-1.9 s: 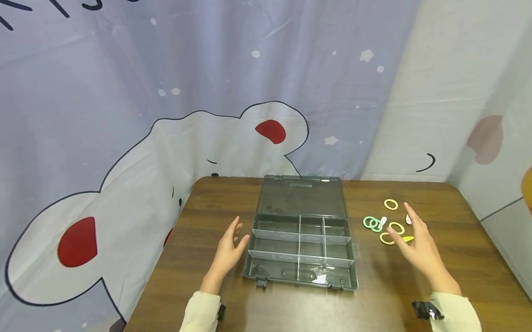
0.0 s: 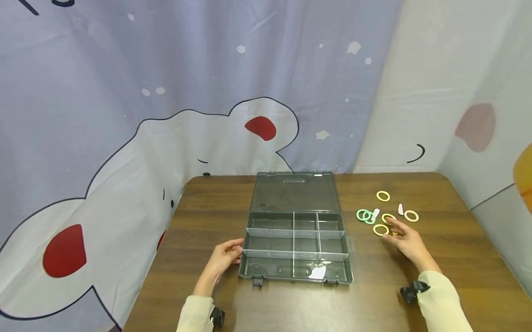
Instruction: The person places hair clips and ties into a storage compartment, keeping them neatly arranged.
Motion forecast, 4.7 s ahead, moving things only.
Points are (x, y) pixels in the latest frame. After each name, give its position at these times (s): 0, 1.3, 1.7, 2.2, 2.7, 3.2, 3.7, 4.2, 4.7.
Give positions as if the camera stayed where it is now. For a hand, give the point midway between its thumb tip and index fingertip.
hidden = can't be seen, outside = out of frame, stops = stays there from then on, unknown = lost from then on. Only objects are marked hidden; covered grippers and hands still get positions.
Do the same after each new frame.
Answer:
yellow hair tie: (381, 230) (382, 228) (381, 227) (378, 218) (360, 203) (332, 197) (307, 195) (285, 197) (266, 209)
right hand: (379, 225) (377, 227) (380, 223) (378, 214) (361, 202) (333, 196) (309, 194) (286, 196) (267, 207)

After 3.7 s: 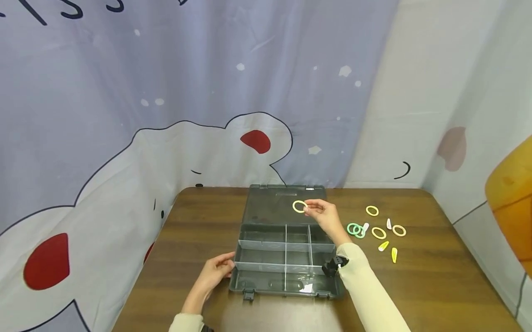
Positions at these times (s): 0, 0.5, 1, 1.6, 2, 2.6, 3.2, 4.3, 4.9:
yellow hair tie: (300, 207) (278, 208) (259, 220) (248, 228) (249, 232) (249, 236) stops
right hand: (301, 206) (279, 207) (260, 218) (250, 226) (250, 230) (252, 232) (256, 226) (301, 202) (349, 203)

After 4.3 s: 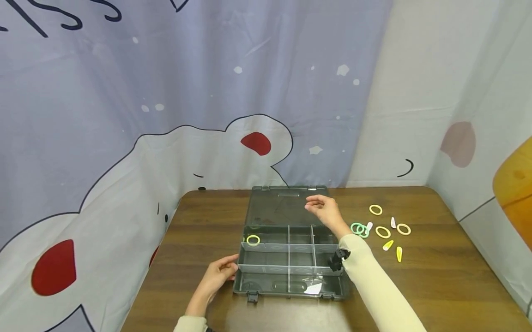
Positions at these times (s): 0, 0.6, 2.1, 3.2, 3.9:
right hand: (303, 203) (351, 203) (381, 231) (376, 225) (372, 225)

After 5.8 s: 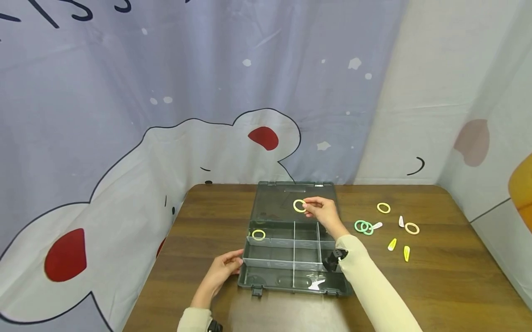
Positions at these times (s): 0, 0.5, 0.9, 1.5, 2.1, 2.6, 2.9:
yellow hair tie: (300, 206) (279, 210) (265, 220) (261, 228) (262, 234) stops
right hand: (301, 203) (279, 208) (266, 218) (262, 226) (264, 231) (266, 230) (265, 220)

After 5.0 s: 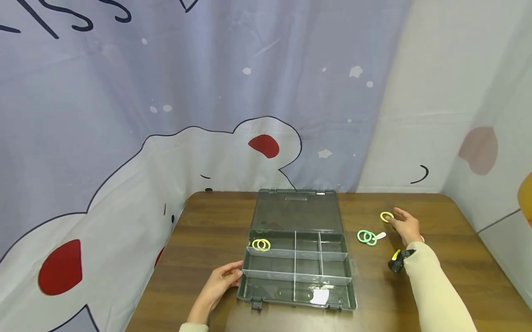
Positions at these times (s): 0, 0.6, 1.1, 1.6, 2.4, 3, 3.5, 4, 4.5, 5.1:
yellow hair tie: (387, 217) (383, 219) (383, 220) (376, 220) (345, 208) (309, 212) (283, 221) (268, 233) (266, 240) (269, 244)
right hand: (386, 211) (381, 217) (381, 220) (375, 216) (344, 203) (309, 207) (283, 216) (269, 228) (267, 235) (271, 240)

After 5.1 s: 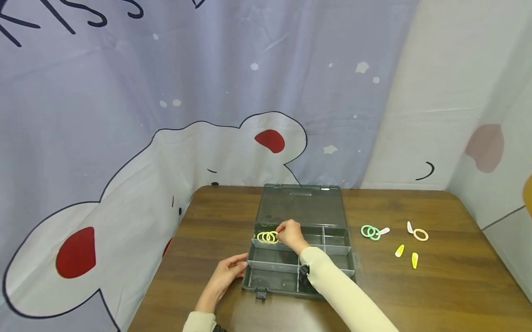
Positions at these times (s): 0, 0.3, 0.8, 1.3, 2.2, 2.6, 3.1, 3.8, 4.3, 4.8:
right hand: (275, 233) (276, 234) (275, 232) (285, 215) (355, 205) (368, 223) (366, 228) (367, 228) (368, 227) (372, 221)

